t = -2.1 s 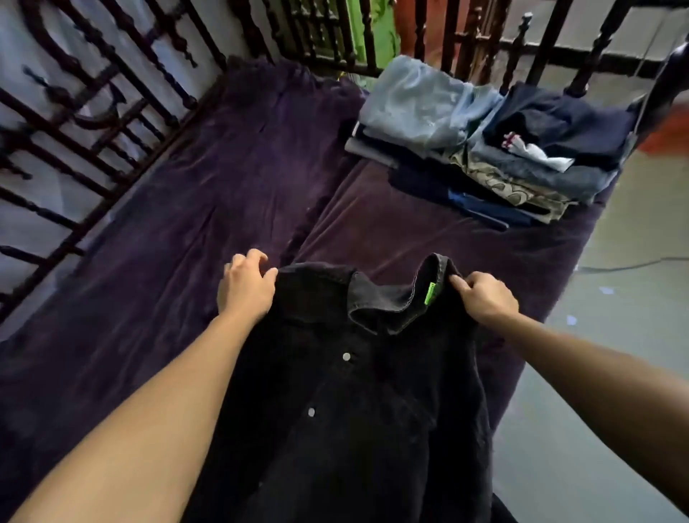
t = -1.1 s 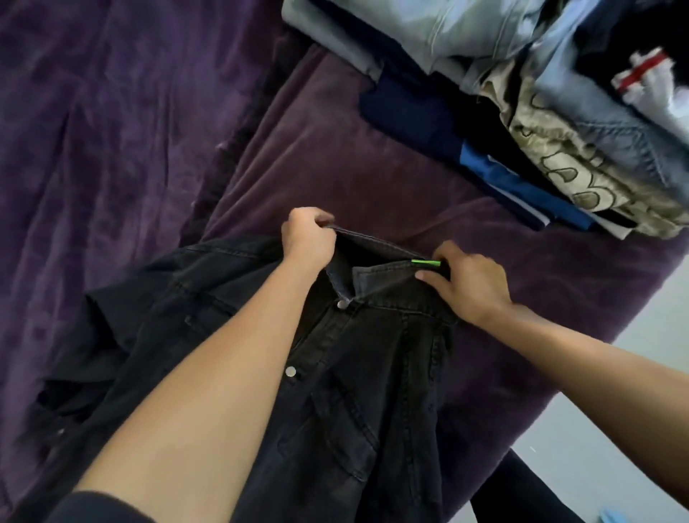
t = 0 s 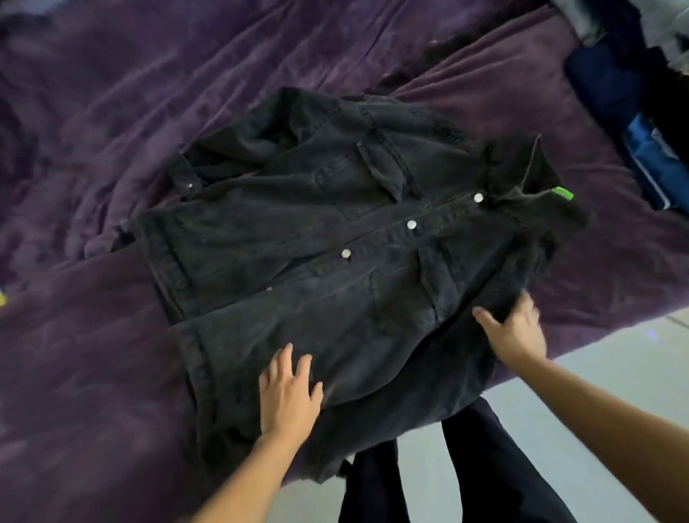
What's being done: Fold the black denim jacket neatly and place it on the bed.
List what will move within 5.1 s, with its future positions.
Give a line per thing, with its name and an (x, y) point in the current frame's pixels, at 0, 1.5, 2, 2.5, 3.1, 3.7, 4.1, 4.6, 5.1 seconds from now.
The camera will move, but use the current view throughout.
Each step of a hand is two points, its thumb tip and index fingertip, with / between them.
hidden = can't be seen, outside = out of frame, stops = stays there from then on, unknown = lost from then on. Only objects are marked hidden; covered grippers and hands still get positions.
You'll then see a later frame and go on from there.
black denim jacket: (350, 270) (357, 302) (343, 282) (345, 274) (343, 274) (344, 277) (344, 277) (346, 258) (332, 252)
left hand: (319, 387)/(306, 360) outside (275, 472)/(252, 468) (249, 478)/(270, 450) (283, 444)/(272, 413) (245, 408)/(250, 410) (206, 270)/(208, 268) (176, 159)/(169, 167) (127, 206)/(139, 183)
right hand: (476, 309)/(520, 291) (570, 424)/(587, 446) (451, 363)/(453, 338) (442, 344)/(466, 345) (392, 413)/(387, 365) (406, 369)/(405, 356) (373, 180)/(379, 177) (334, 102)/(351, 109) (384, 121)/(380, 113)

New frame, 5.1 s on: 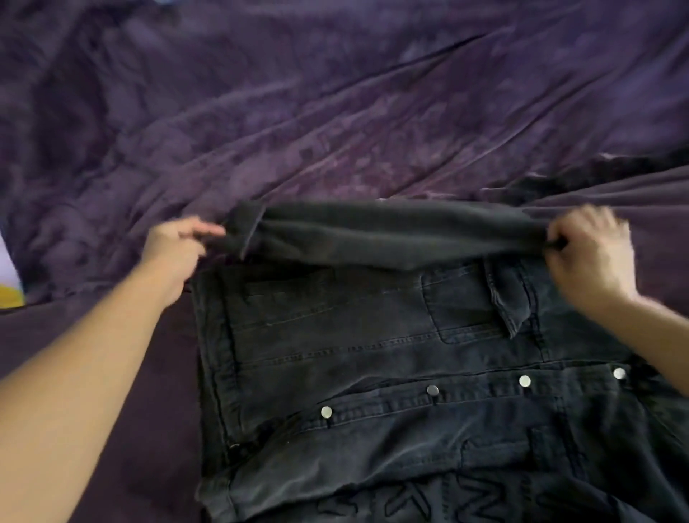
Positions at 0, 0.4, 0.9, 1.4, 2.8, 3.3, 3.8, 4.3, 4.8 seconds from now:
black denim jacket: (425, 377) (428, 401) (431, 407) (433, 399) (437, 507) (439, 490) (382, 512) (379, 514) outside
left hand: (201, 254)/(223, 230) (273, 261)/(258, 261) (238, 328)/(215, 301) (302, 309)/(273, 249) outside outside/(502, 507) outside/(331, 517) outside/(432, 496) outside
right hand: (553, 253)/(551, 241) (485, 315)/(483, 270) (486, 309)/(485, 272) (452, 283)/(452, 220) outside outside outside outside outside

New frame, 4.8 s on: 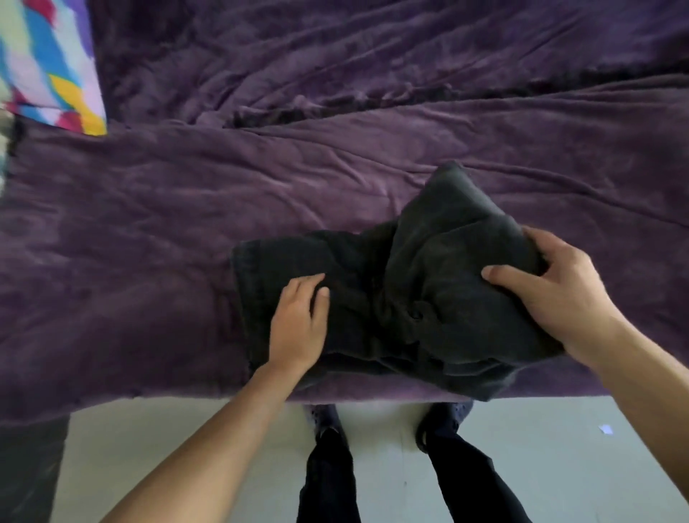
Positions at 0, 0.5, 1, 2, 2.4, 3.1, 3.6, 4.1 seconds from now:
black denim jacket: (398, 297) (291, 310) (288, 318) (308, 334) (498, 394) outside outside outside
left hand: (323, 288)/(323, 273) (150, 300)/(155, 293) (262, 288)/(254, 254) (279, 286)/(255, 254) (468, 304)/(429, 241) outside outside outside
right hand: (480, 269)/(497, 228) (234, 380)/(242, 326) (317, 328)/(342, 285) (343, 300)/(391, 274) (591, 364)/(645, 323) outside outside outside

